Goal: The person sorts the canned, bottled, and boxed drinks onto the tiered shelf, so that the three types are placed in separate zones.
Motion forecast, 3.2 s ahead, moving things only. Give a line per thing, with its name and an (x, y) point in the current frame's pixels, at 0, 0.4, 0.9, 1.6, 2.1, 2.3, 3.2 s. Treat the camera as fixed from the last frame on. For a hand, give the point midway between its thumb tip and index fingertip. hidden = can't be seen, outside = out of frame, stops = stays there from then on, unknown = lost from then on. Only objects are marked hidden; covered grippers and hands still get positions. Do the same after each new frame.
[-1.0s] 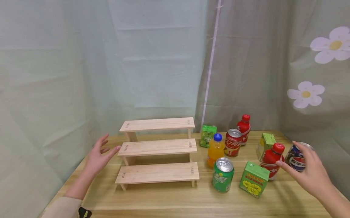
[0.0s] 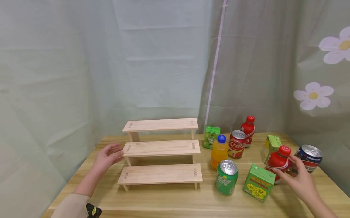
red and white cola bottle: (278, 163) (278, 163) (282, 165) (290, 151) (280, 136) (272, 128) (222, 107)
right hand: (276, 163) (274, 163) (277, 164) (288, 147) (279, 130) (271, 123) (218, 100)

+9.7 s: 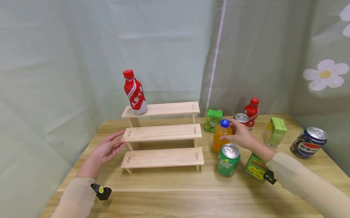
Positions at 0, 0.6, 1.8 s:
orange soda bottle with blue cap: (222, 136) (225, 132) (204, 93)
right hand: (216, 130) (220, 125) (199, 78)

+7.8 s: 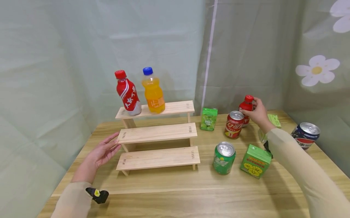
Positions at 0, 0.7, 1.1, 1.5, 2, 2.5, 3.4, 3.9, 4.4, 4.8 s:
red and white cola bottle: (246, 110) (246, 110) (246, 111) (247, 112) (249, 111) (249, 106) (249, 91) (241, 86) (230, 83) (218, 80)
right hand: (242, 103) (242, 106) (243, 108) (244, 108) (245, 107) (247, 100) (247, 81) (237, 77) (226, 72) (214, 71)

